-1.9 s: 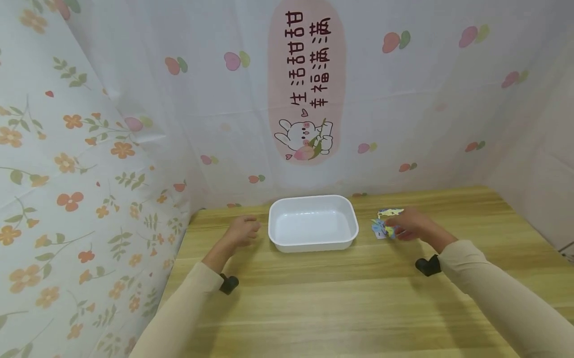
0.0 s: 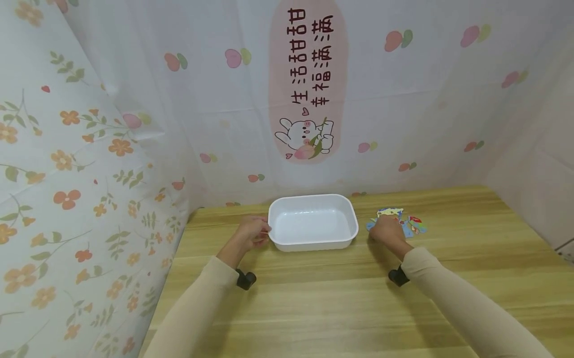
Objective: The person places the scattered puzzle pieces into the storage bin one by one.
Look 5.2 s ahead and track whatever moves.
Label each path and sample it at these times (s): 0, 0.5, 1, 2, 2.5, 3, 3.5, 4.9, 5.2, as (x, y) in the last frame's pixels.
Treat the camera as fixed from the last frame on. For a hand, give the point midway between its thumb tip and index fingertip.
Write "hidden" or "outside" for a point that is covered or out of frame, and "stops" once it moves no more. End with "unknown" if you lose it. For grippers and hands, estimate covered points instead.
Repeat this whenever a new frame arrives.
light blue and white puzzle piece: (370, 226) (370, 221) (367, 210) (340, 203) (324, 205) (311, 206) (304, 212) (285, 218) (284, 218)
right hand: (383, 234) (379, 225) (373, 214) (346, 204) (331, 207) (318, 209) (313, 217) (292, 222) (292, 222)

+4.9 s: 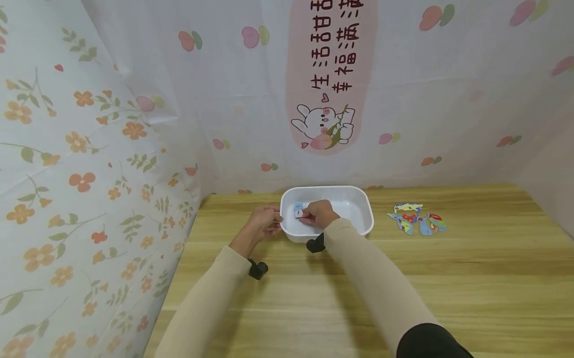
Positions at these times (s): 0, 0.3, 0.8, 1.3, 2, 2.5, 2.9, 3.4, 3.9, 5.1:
right hand: (306, 214) (306, 213) (305, 214) (308, 212) (314, 204) (310, 206) (308, 206) (309, 204) (324, 190) (391, 183)

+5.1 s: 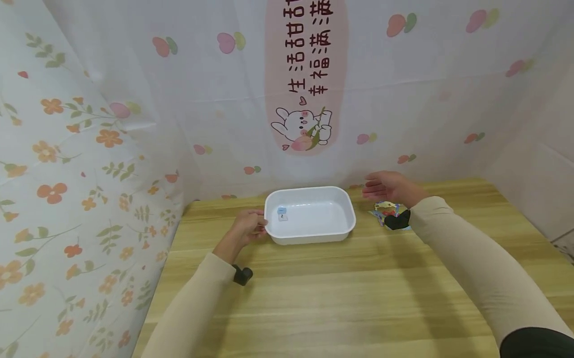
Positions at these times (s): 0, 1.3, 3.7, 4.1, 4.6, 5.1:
green and red puzzle piece: (415, 217) (415, 217) (415, 214) (414, 209) (398, 203) (391, 200)
right hand: (370, 182) (422, 200) (415, 210) (413, 206) (404, 203) (394, 199)

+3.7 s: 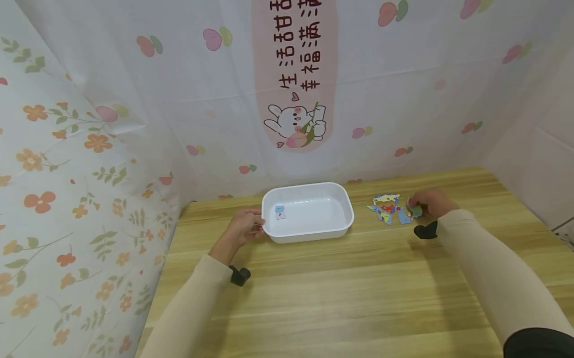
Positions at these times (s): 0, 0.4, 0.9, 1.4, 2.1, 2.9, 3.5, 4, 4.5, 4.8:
green and red puzzle piece: (414, 209) (412, 204) (396, 198) (389, 195) (365, 193) (329, 197) (312, 203) (301, 208) (293, 211) (292, 210)
right hand: (415, 205) (412, 201) (403, 197) (392, 194) (375, 194) (336, 196) (320, 200) (310, 208) (302, 211) (301, 210)

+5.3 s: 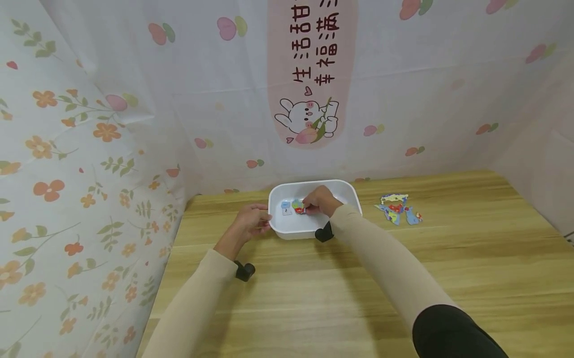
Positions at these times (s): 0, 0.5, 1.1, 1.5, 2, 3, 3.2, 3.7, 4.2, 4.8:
right hand: (308, 205) (307, 205) (311, 199) (326, 184) (349, 174) (387, 189) (392, 196) (400, 204) (401, 212) (402, 218)

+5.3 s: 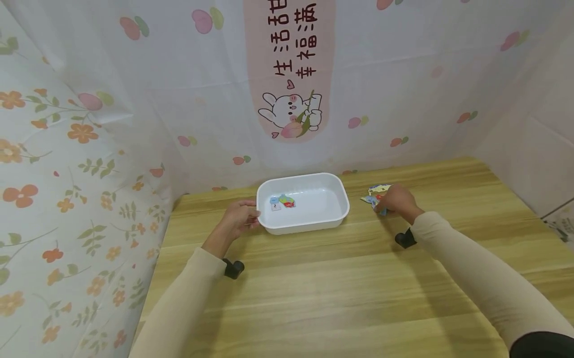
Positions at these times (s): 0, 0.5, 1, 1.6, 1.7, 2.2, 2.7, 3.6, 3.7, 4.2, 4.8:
blue and yellow puzzle piece: (372, 203) (375, 202) (369, 189) (355, 178) (352, 177) (334, 179) (319, 190) (301, 201) stops
right hand: (385, 211) (388, 207) (379, 194) (365, 179) (362, 179) (344, 181) (327, 190) (311, 200) (310, 199) (311, 197) (316, 191)

